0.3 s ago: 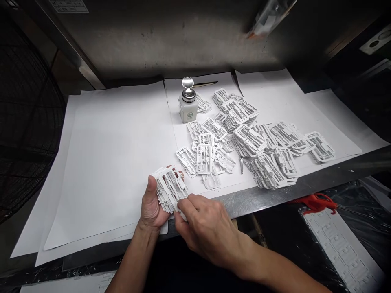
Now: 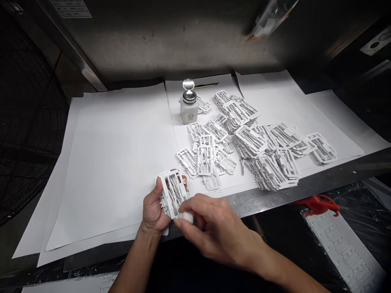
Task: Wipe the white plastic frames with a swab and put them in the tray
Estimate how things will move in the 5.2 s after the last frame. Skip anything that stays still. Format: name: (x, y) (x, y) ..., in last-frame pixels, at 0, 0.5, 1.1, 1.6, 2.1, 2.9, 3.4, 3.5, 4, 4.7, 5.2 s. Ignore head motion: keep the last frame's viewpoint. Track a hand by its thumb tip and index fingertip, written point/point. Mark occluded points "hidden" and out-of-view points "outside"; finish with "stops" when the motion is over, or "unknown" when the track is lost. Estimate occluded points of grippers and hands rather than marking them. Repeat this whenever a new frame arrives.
stack of white plastic frames: (173, 193) (182, 206) (181, 206) (175, 198) (172, 192) (175, 191) (175, 194) (175, 194) (175, 198) (177, 198) (175, 195)
white cotton swab: (185, 217) (181, 172) (182, 179) (194, 175) (194, 232) (192, 198) (191, 178) (182, 179) (179, 193) (197, 159) (192, 171)
left hand: (161, 178)/(176, 174) (174, 183)/(185, 179) (173, 181)/(188, 182) (166, 175)/(186, 178) (161, 173)/(179, 174) (180, 180)/(184, 173) (167, 178)/(177, 173) (168, 178)/(177, 173) (168, 179)/(178, 176) (171, 182)/(184, 178) (169, 179)/(179, 174)
right hand: (181, 221)/(178, 216) (180, 174)/(179, 174) (183, 180)/(180, 178) (194, 176)/(191, 176) (185, 220)/(185, 224) (191, 214)/(194, 216) (190, 179)/(185, 171) (182, 183)/(177, 175) (181, 199)/(176, 192) (194, 159)/(193, 157) (194, 171)/(191, 171)

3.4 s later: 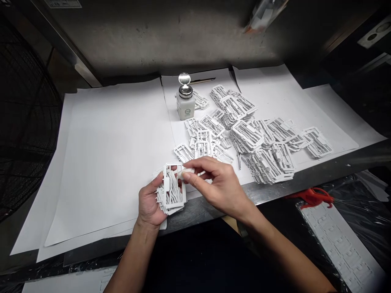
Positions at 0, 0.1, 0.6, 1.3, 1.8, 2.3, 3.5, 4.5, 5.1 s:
stack of white plastic frames: (172, 189) (172, 189) (172, 192) (174, 193) (172, 190) (169, 187) (167, 195) stops
white cotton swab: (187, 172) (177, 174) (175, 187) (193, 154) (188, 165) (190, 211) (188, 175) (189, 173) (182, 171)
left hand: (164, 173)/(174, 168) (165, 173)/(174, 169) (165, 174)/(175, 171) (168, 177)/(180, 173) (166, 174)/(176, 169) (161, 172)/(172, 167) (177, 185)/(177, 176) (178, 184)/(177, 176) (177, 182)/(176, 177)
right hand: (186, 173)/(181, 165) (178, 177)/(173, 170) (177, 192)/(172, 186) (190, 154)/(189, 152) (190, 165)/(187, 165) (187, 205)/(190, 211) (191, 175)/(186, 175) (193, 172)/(189, 173) (186, 173)/(183, 174)

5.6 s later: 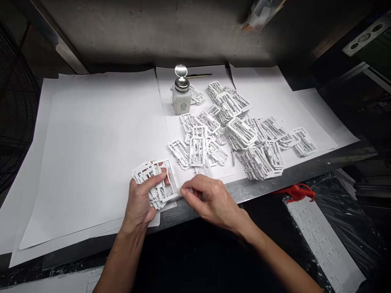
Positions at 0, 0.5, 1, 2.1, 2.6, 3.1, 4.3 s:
stack of white plastic frames: (155, 183) (154, 184) (158, 187) (160, 181) (158, 180) (160, 180) (164, 188)
white cotton swab: (181, 192) (178, 198) (183, 203) (168, 202) hidden hidden (191, 185)
right hand: (185, 191)/(181, 192) (181, 199)/(176, 199) (179, 193)/(182, 202) (174, 203)/(167, 203) (177, 203)/(170, 203) (179, 203)/(173, 204) (185, 170)/(185, 176)

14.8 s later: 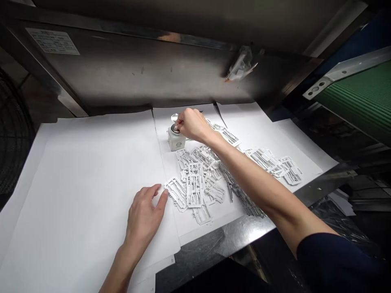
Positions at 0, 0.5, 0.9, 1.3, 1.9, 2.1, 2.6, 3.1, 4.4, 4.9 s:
white cotton swab: (176, 126) (178, 124) (196, 142) (193, 203) (203, 219) (203, 201) (193, 193) (177, 229) (187, 226) (182, 246)
single white plastic frame: (177, 193) (186, 184) (187, 193) (181, 204) (177, 209) (177, 212) (176, 216) (174, 213) (175, 208) (178, 213)
left hand: (166, 191)/(161, 186) (196, 183)/(185, 185) (191, 181)/(185, 184) (181, 189)/(181, 188) (167, 185)/(184, 189) (168, 189)/(184, 193) (169, 192)/(185, 194) (165, 193)/(181, 192) (165, 195)/(179, 187) (171, 198)/(181, 192)
right hand: (184, 125)/(180, 129) (185, 122)/(183, 125) (202, 142)/(199, 144) (197, 207)/(191, 202) (205, 222)/(198, 217) (203, 205)/(198, 200) (194, 195)/(190, 193) (181, 229)/(175, 227) (188, 227)/(186, 222) (186, 247)/(178, 237)

